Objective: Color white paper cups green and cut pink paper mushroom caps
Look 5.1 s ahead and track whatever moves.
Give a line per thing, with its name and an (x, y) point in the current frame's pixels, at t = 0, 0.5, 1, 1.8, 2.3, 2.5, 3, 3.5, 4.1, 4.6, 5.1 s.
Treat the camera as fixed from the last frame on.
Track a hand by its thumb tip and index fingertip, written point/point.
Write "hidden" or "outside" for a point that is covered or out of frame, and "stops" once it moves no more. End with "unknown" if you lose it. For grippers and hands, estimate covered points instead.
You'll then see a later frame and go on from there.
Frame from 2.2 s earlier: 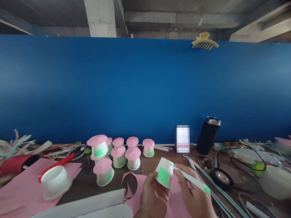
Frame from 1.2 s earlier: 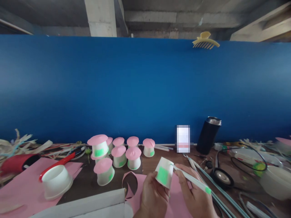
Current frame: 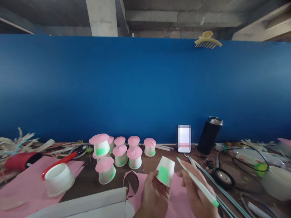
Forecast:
white paper cup with green patches: (165, 171) (168, 173) (172, 174) (171, 170) (169, 169) stops
white marker with green end: (197, 181) (194, 175) (192, 170) (198, 169) (195, 179) (194, 178) (193, 176) stops
left hand: (159, 170)/(158, 172) (160, 170)/(160, 169) (162, 167)/(167, 167) (176, 179)/(171, 175) (173, 176)/(169, 173) stops

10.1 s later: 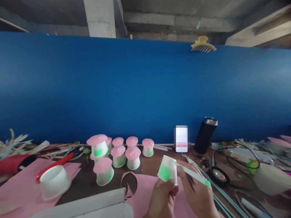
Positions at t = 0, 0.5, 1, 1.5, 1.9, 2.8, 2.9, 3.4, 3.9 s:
white marker with green end: (192, 174) (192, 174) (191, 174) (191, 176) (198, 176) (194, 175) stops
left hand: (173, 177)/(172, 171) (174, 178)/(172, 171) (173, 178)/(173, 171) (173, 177)/(172, 170) (171, 176)/(169, 174) (175, 179)/(175, 175) (176, 179)/(175, 175) (176, 179)/(175, 176) (175, 179)/(174, 173)

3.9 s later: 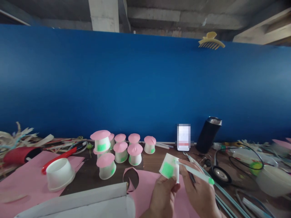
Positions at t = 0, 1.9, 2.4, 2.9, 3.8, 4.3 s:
white paper cup with green patches: (170, 168) (169, 165) (179, 172) (183, 178) (168, 169) (168, 169)
white marker with green end: (196, 172) (193, 165) (200, 171) (199, 170) (197, 172) (195, 173)
left hand: (177, 176)/(176, 171) (175, 174)/(171, 172) (187, 182)/(184, 181) (168, 169)/(181, 180) (165, 166)/(166, 164) (164, 165)/(167, 164)
right hand: (182, 168)/(179, 162) (186, 160)/(184, 154) (192, 159)/(179, 155) (192, 158)/(181, 157) (185, 167)/(182, 161) (181, 168)/(180, 163)

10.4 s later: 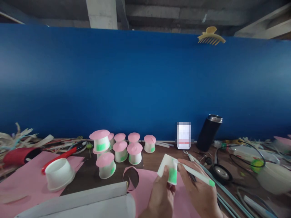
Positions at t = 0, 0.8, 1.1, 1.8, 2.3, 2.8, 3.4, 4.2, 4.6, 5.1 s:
left hand: (164, 166)/(168, 168) (164, 166)/(169, 168) (164, 166)/(168, 170) (164, 166)/(168, 170) (165, 166)/(168, 167) (165, 166)/(169, 167) (164, 166)/(168, 166) (163, 165)/(167, 164) stops

